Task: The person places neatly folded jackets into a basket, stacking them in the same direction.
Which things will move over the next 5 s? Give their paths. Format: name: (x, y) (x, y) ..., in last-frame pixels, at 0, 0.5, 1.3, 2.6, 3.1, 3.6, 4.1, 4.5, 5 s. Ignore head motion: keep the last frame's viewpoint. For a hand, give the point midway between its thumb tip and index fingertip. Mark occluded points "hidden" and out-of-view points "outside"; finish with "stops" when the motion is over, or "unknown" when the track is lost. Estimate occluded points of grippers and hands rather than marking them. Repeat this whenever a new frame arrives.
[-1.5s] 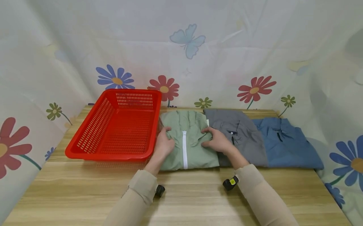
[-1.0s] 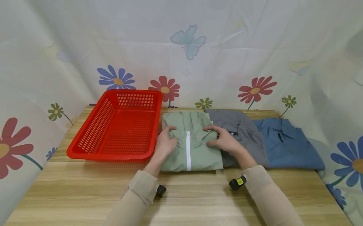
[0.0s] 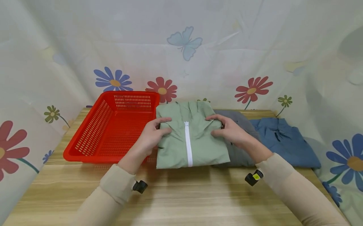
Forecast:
folded green jacket: (189, 132) (178, 126) (150, 120) (124, 120) (119, 121) (122, 130) stops
left hand: (168, 124) (157, 117) (133, 110) (110, 112) (105, 114) (99, 108) (99, 109) (109, 111) (126, 121)
right hand: (204, 126) (195, 119) (171, 114) (144, 115) (140, 116) (142, 116) (150, 117) (156, 123) (169, 139)

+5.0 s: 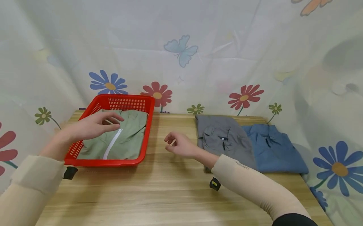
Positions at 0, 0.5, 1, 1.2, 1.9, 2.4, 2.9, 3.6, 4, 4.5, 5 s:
folded gray jacket: (225, 142) (225, 142) (225, 142) (225, 142) (224, 142) (219, 142) (211, 144) (199, 147) stops
left hand: (121, 124) (143, 136) (163, 145) (169, 147) (181, 148) (182, 148) (180, 146) (177, 141) (172, 139) (171, 137) (167, 136)
right hand: (163, 143) (176, 152) (192, 146) (198, 143) (221, 133) (218, 135) (210, 137) (199, 140) (200, 138) (212, 140) (210, 141)

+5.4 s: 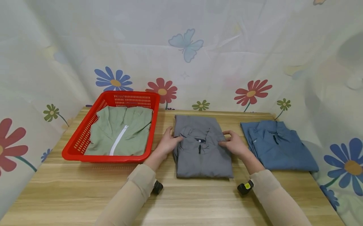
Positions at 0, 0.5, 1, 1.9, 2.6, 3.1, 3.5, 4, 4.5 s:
folded gray jacket: (201, 145) (201, 146) (203, 148) (203, 150) (201, 143) (191, 135) (180, 126) (164, 121) (143, 119)
left hand: (174, 130) (179, 132) (182, 138) (181, 134) (176, 127) (165, 116) (155, 107) (139, 100) (123, 99)
right hand: (216, 137) (215, 135) (216, 138) (218, 136) (216, 128) (208, 119) (199, 110) (184, 105) (166, 103)

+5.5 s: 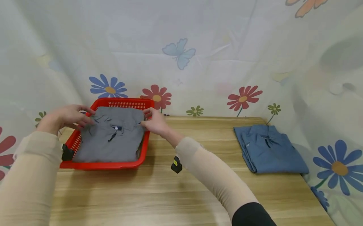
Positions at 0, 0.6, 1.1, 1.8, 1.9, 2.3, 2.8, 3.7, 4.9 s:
folded blue jacket: (271, 149) (271, 149) (271, 149) (271, 149) (271, 149) (271, 149) (271, 149) (269, 148) (249, 146)
left hand: (93, 117) (93, 115) (109, 118) (134, 130) (135, 131) (143, 136) (158, 141) (176, 166) (178, 166)
right hand: (140, 117) (151, 121) (155, 131) (168, 146) (170, 148) (183, 154) (203, 151) (257, 136) (241, 143)

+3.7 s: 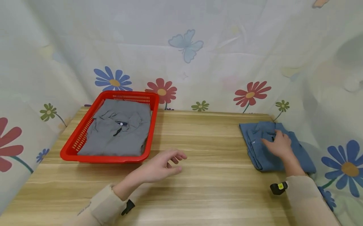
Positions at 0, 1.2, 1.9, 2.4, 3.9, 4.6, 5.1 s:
folded blue jacket: (276, 146) (256, 144) (234, 142) (222, 144) (209, 146) (208, 147) (204, 148)
left hand: (182, 162) (183, 162) (185, 157) (186, 151) (183, 139) (183, 137) (181, 139)
right hand: (264, 134) (247, 140) (227, 140) (216, 142) (224, 139) (224, 141) (219, 143)

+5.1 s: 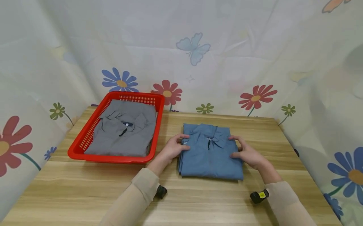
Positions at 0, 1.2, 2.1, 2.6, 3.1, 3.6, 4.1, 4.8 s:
folded blue jacket: (209, 151) (208, 146) (188, 134) (178, 131) (168, 126) (155, 122) (142, 123) (126, 124)
left hand: (186, 141) (183, 136) (161, 123) (152, 121) (143, 116) (130, 113) (119, 115) (104, 115)
right hand: (224, 146) (223, 141) (204, 128) (196, 126) (187, 120) (174, 114) (163, 115) (147, 118)

